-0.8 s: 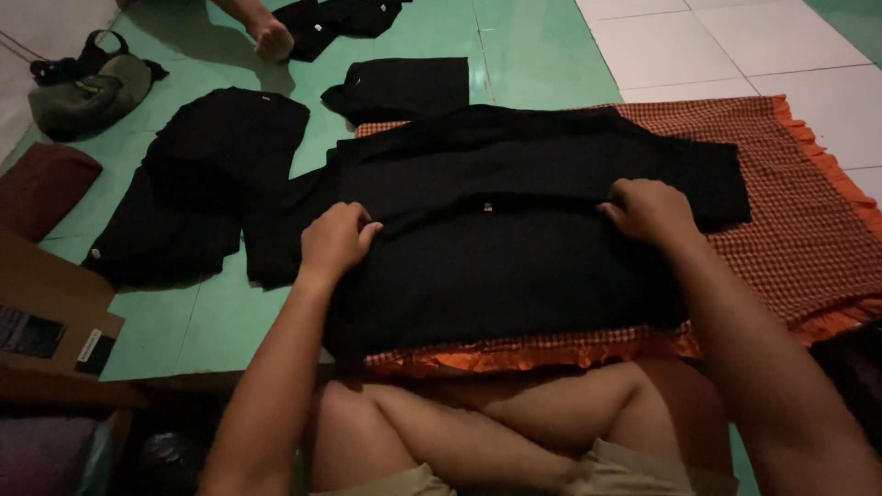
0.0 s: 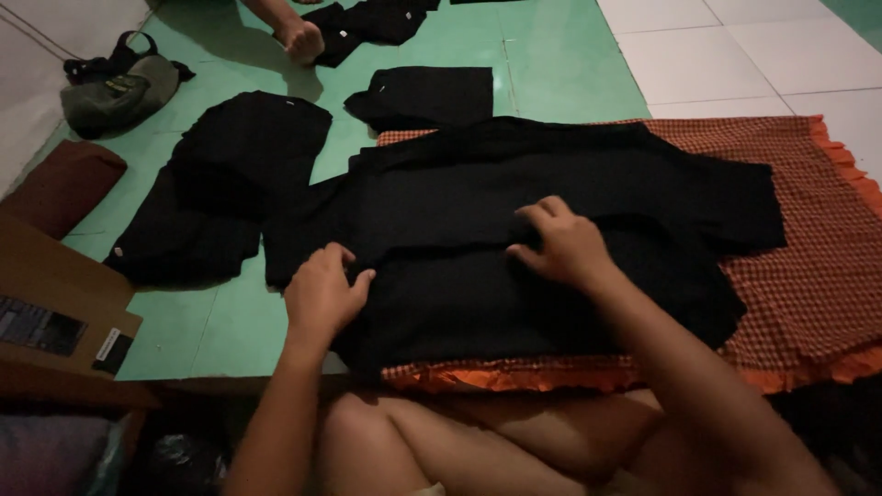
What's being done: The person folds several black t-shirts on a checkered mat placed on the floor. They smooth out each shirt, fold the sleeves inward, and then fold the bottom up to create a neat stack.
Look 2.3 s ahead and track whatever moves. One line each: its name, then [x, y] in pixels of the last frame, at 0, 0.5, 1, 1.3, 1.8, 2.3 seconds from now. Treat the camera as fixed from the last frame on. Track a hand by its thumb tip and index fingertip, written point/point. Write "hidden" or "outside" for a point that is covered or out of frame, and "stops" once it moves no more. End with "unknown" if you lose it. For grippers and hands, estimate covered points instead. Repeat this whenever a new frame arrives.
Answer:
black t-shirt: [524, 282] [514, 280] [505, 273] [497, 260] [496, 243] [494, 240]
left hand: [366, 274]/[347, 263] [340, 290]/[333, 294] [340, 311]/[314, 288] [285, 283]/[284, 266] [265, 228]/[258, 227] [279, 212]/[256, 218]
right hand: [517, 252]/[521, 215] [462, 218]/[457, 213] [458, 210]/[449, 202] [454, 188]/[445, 181] [443, 166]/[431, 173] [415, 176]/[394, 154]

